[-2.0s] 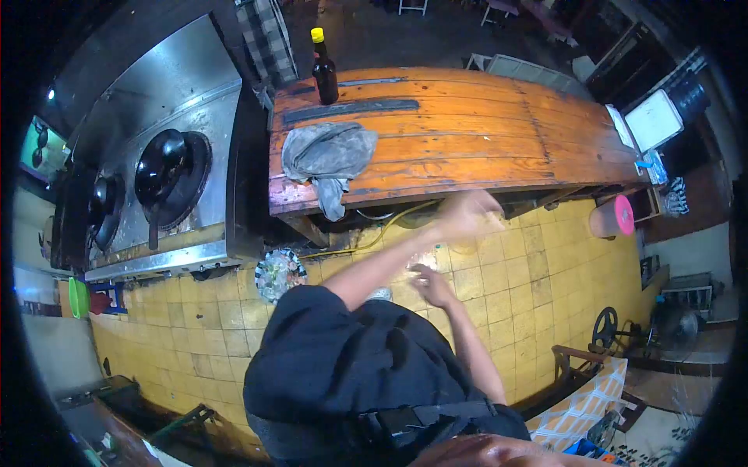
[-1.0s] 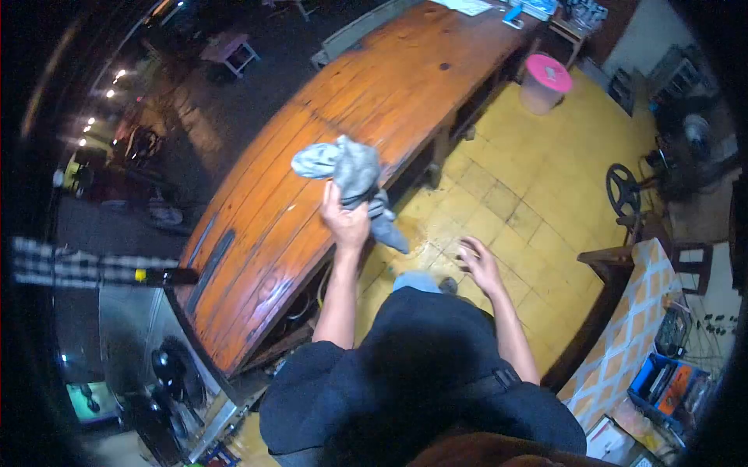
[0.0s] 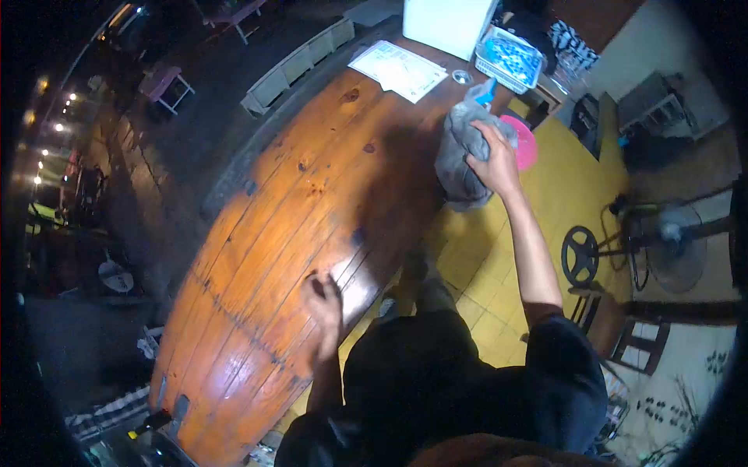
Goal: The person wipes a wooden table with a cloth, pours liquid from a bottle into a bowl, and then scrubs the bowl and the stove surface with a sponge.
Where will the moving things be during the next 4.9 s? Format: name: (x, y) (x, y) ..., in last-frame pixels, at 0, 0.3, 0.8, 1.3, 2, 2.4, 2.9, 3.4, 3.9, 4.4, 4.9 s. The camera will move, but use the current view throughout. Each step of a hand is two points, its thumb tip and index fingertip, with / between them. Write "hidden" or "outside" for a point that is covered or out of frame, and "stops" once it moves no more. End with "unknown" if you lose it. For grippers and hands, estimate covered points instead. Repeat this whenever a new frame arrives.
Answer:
gray cloth: (470, 149) (438, 109) (424, 122) (344, 151) (296, 221) (405, 141) (261, 264) (239, 300) (239, 300) (262, 268) (321, 178)
left hand: (329, 277)/(320, 274) (304, 272)/(283, 281) (302, 270)/(284, 280) (301, 271)/(284, 280) (300, 275)/(284, 280) (267, 364)/(261, 373) (262, 361)/(258, 373) (261, 226)/(264, 223) (290, 222)/(293, 218) (262, 363)/(264, 363) (253, 373)/(245, 382)
right hand: (471, 154)/(477, 123) (434, 129)/(441, 97) (413, 134)/(420, 115) (327, 135)/(324, 119) (295, 216)/(280, 202) (401, 149)/(406, 125) (258, 275)/(249, 253) (181, 231)/(193, 241) (211, 217)/(233, 220) (273, 285)/(255, 269) (338, 177)/(334, 148)

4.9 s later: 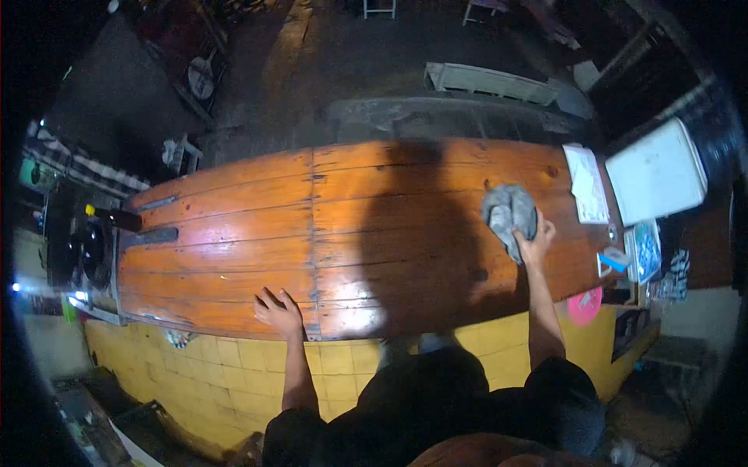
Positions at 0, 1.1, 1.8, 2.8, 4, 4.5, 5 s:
gray cloth: (511, 216) (550, 252) (322, 270) (217, 266) (327, 289) (215, 315) (168, 293)
left hand: (281, 288)/(262, 287) (281, 281)/(258, 281) (268, 294)/(256, 288) (216, 295)/(201, 294) (209, 299)/(197, 299) (190, 363)/(177, 355) (264, 457)/(264, 456)
right hand: (514, 226)/(534, 206) (550, 247)/(561, 230) (301, 272)/(304, 257) (214, 267)/(210, 253) (341, 271)/(357, 247) (221, 303)/(221, 280) (183, 273)/(175, 259)

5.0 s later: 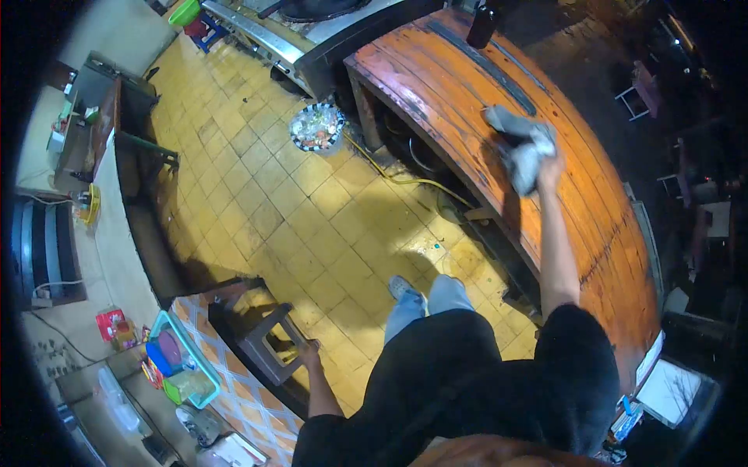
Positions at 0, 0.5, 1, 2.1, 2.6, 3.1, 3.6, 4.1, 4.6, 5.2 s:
gray cloth: (524, 148) (534, 182) (531, 162) (443, 72) (342, 56) (428, 59) (422, 35) (430, 65) (499, 122) (356, 44)
left hand: (312, 338)/(308, 336) (308, 300)/(309, 300) (260, 209)/(260, 209) (250, 203)/(251, 204) (236, 157)/(236, 154) (230, 223)/(236, 224) (253, 191)/(255, 192) (284, 122)/(285, 125) (246, 193)/(247, 192) (259, 174)/(261, 176)
right hand: (545, 155)/(551, 141) (531, 174)/(553, 181) (529, 154)/(550, 159) (435, 70)/(459, 66) (340, 58)/(350, 48) (438, 55)/(462, 62) (406, 31)/(424, 27) (452, 68)/(469, 77) (477, 117)/(500, 119) (353, 45)/(363, 32)

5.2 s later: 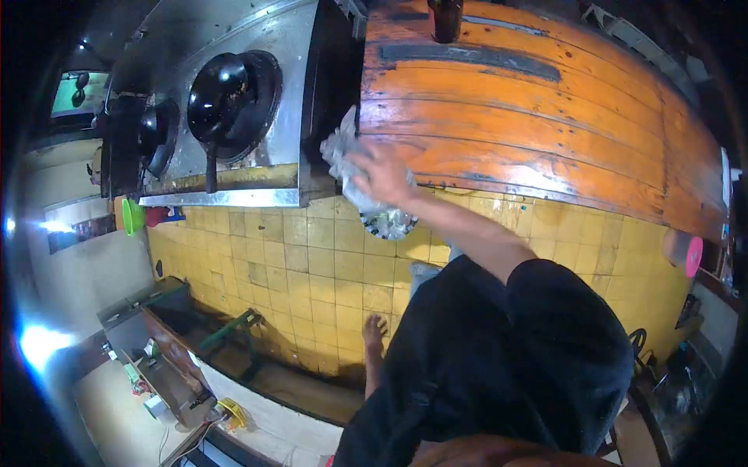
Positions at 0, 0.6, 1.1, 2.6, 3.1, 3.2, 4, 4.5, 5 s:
gray cloth: (362, 167) (380, 88) (395, 165) (518, 195) (554, 170) (563, 154) (697, 196) (677, 103) (694, 215)
left hand: (375, 314)/(374, 310) (401, 328)/(399, 324) (384, 287)/(382, 284) (409, 239)/(390, 220) (509, 170)/(496, 154) (532, 170)/(515, 152) (643, 138)/(631, 118) (642, 135)/(632, 117) (638, 134)/(626, 120)
right hand: (359, 171)/(352, 148) (362, 104)/(363, 81) (426, 165)/(437, 138) (518, 198)/(535, 173) (540, 163)/(559, 147) (555, 148)/(567, 132) (697, 195)/(702, 191) (680, 101)/(682, 98) (694, 209)/(697, 211)

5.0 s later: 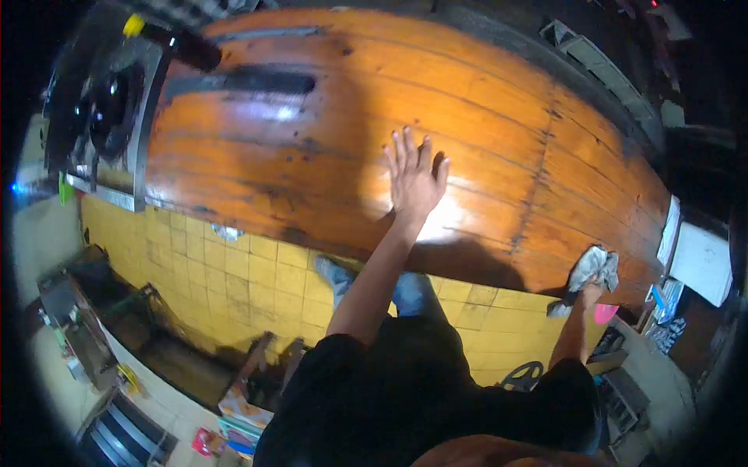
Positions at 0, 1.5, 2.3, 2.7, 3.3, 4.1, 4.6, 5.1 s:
gray cloth: (593, 273) (230, 150) (337, 158) (354, 88) (334, 205) (207, 170) (261, 153) (127, 183)
left hand: (445, 157)/(426, 136) (203, 310)/(207, 308) (172, 152)/(157, 147) (173, 155)/(159, 149) (147, 232)/(134, 225) (148, 259)/(139, 252) (175, 299)/(168, 298) (165, 245)/(158, 230)
right hand: (594, 266)/(601, 269) (210, 149)/(226, 125) (336, 153)/(362, 143) (340, 75)/(365, 61) (326, 200)/(350, 194) (220, 180)/(218, 159) (246, 148)/(264, 126) (132, 176)/(136, 160)

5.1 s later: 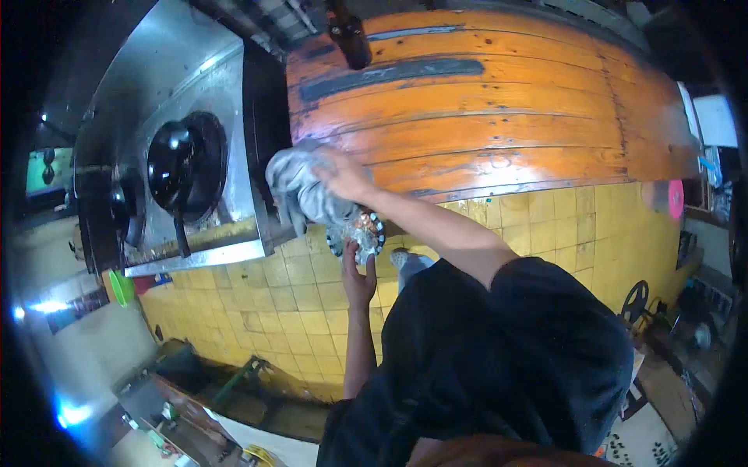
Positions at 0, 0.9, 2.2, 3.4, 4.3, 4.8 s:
gray cloth: (307, 187) (321, 142) (474, 114) (514, 86) (375, 241) (545, 270)
left hand: (369, 253)/(354, 239) (372, 267)/(343, 261) (442, 136)/(418, 116) (431, 148)/(422, 139) (358, 283)/(342, 271) (439, 168)/(420, 141)
right hand: (319, 173)/(317, 156) (310, 161)/(307, 143) (472, 115)/(474, 96) (509, 87)/(513, 70) (392, 235)/(390, 213) (555, 268)/(559, 263)

